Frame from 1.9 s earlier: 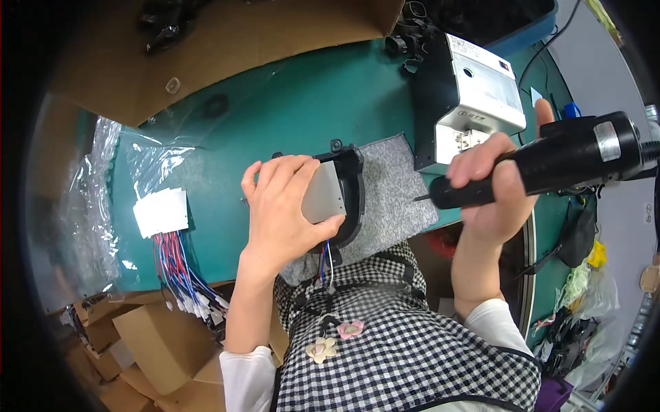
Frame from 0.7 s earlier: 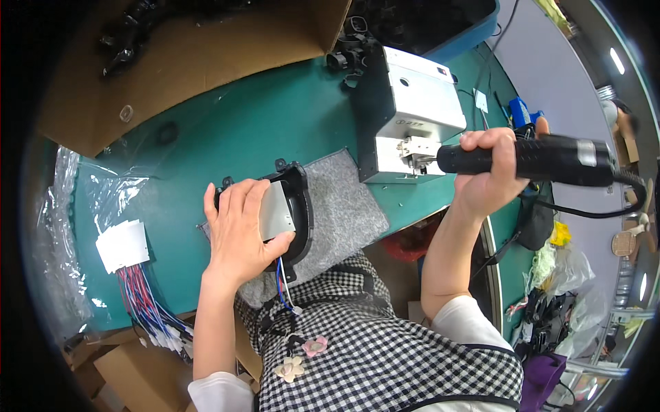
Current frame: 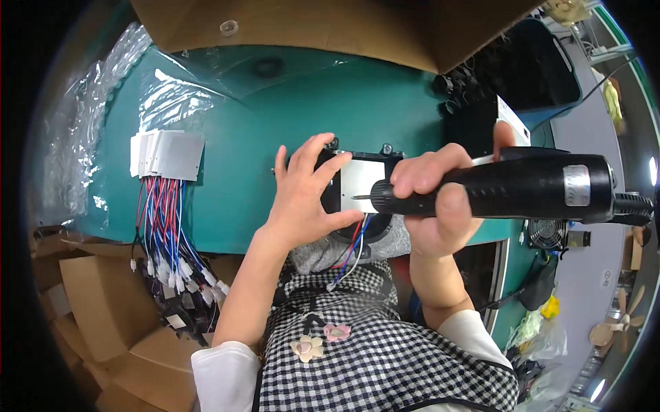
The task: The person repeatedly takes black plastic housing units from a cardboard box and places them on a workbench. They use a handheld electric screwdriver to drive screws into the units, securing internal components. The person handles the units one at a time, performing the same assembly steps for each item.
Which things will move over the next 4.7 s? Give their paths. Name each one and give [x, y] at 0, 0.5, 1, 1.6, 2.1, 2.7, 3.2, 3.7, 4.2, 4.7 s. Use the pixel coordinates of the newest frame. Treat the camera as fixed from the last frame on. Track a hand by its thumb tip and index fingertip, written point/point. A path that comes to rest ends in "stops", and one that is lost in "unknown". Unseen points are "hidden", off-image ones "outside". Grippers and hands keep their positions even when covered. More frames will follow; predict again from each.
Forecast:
black electric screwdriver: [500, 190] [455, 167] [543, 246] [490, 172] [422, 85] [445, 92] [437, 217] [394, 191] [407, 189] [405, 184]
black plastic housing with wired plate: [359, 191] [357, 189] [353, 193] [172, 320] hidden hidden hidden hidden hidden hidden
black plastic housing: hidden hidden hidden hidden hidden [373, 4] [365, 202] [343, 194] [342, 186] [342, 186]
small clear plastic lens: [229, 28] [229, 28] [229, 28] [229, 28] [229, 28] [229, 28] [229, 28] [229, 28] [226, 36] [219, 47]
gray cloth mat: [361, 245] [361, 245] [361, 245] [361, 245] [361, 245] [361, 245] [360, 207] [339, 205] stops
left hand: [353, 215]/[345, 158] [357, 220]/[348, 161] [351, 218]/[328, 162] [157, 327]/[163, 319] [206, 57]/[213, 44] [364, 19]/[365, 8] [340, 248]/[346, 239] [302, 237]/[308, 218] [229, 33]/[220, 42] [211, 50]/[215, 35]
right hand: [456, 192]/[499, 117] [369, 222]/[411, 103] [555, 262]/[596, 177] [453, 163]/[484, 138] [411, 111]/[428, 110] [427, 103]/[432, 97] [424, 245]/[426, 217] [386, 224]/[409, 203] [401, 211]/[420, 189] [400, 207]/[418, 187]

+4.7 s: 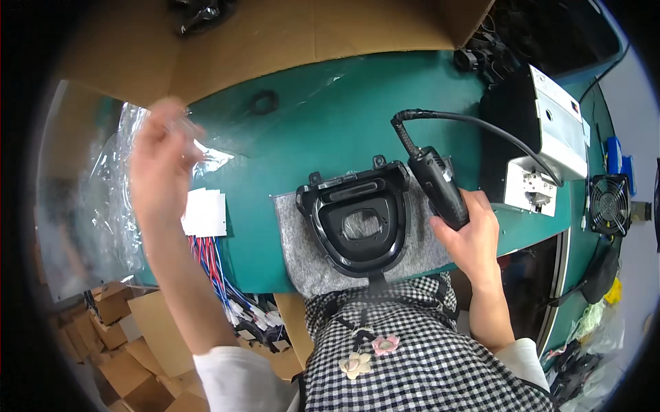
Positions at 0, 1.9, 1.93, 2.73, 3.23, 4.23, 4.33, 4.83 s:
black electric screwdriver: [441, 193] [382, 223] [403, 224] [436, 219] [534, 254] [617, 252] [619, 243] [592, 244]
black plastic housing: [358, 220] [368, 245] [367, 236] [370, 229] [365, 227] [365, 227] [365, 227] [378, 227]
small clear plastic lens: [184, 128] [366, 228] [369, 229] [369, 229] [369, 229] [369, 229] [369, 229] hidden
silver plate with colored wires: hidden hidden hidden hidden [208, 210] [296, 266] [317, 263] [374, 219]
left hand: [179, 131]/[179, 111] [368, 255]/[339, 213] [369, 253]/[340, 212] [372, 255]/[350, 200] [220, 234]/[207, 182] [312, 301]/[277, 216] [337, 292]/[298, 214] [380, 245]/[363, 189]
right hand: [438, 221]/[457, 193] [401, 255]/[402, 201] [408, 257]/[411, 202] [416, 255]/[422, 218] [504, 274]/[524, 202] [586, 253]/[618, 190] [579, 255]/[610, 180] [577, 250]/[592, 160]

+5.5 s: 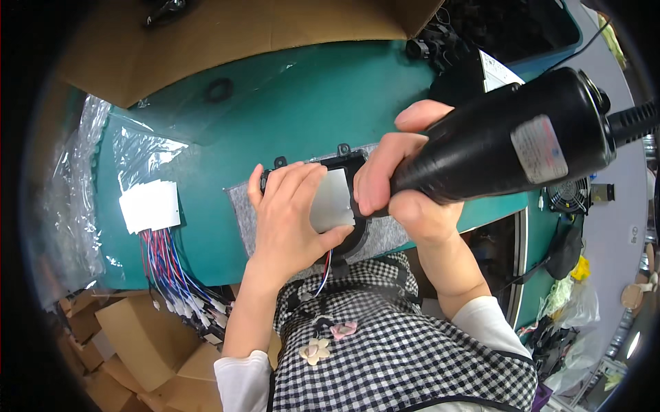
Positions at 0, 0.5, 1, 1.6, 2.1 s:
black electric screwdriver: [490, 147] [573, 212] [569, 177] [419, 203] [332, 278]
left hand: [338, 228]/[322, 172] [334, 224]/[317, 166] [332, 223]/[297, 160] [333, 226]/[306, 169] [333, 228]/[308, 173]
right hand: [386, 211]/[394, 111] [573, 206]/[575, 151] [551, 162]/[560, 132] [328, 236]/[375, 103] [311, 300]/[275, 240]

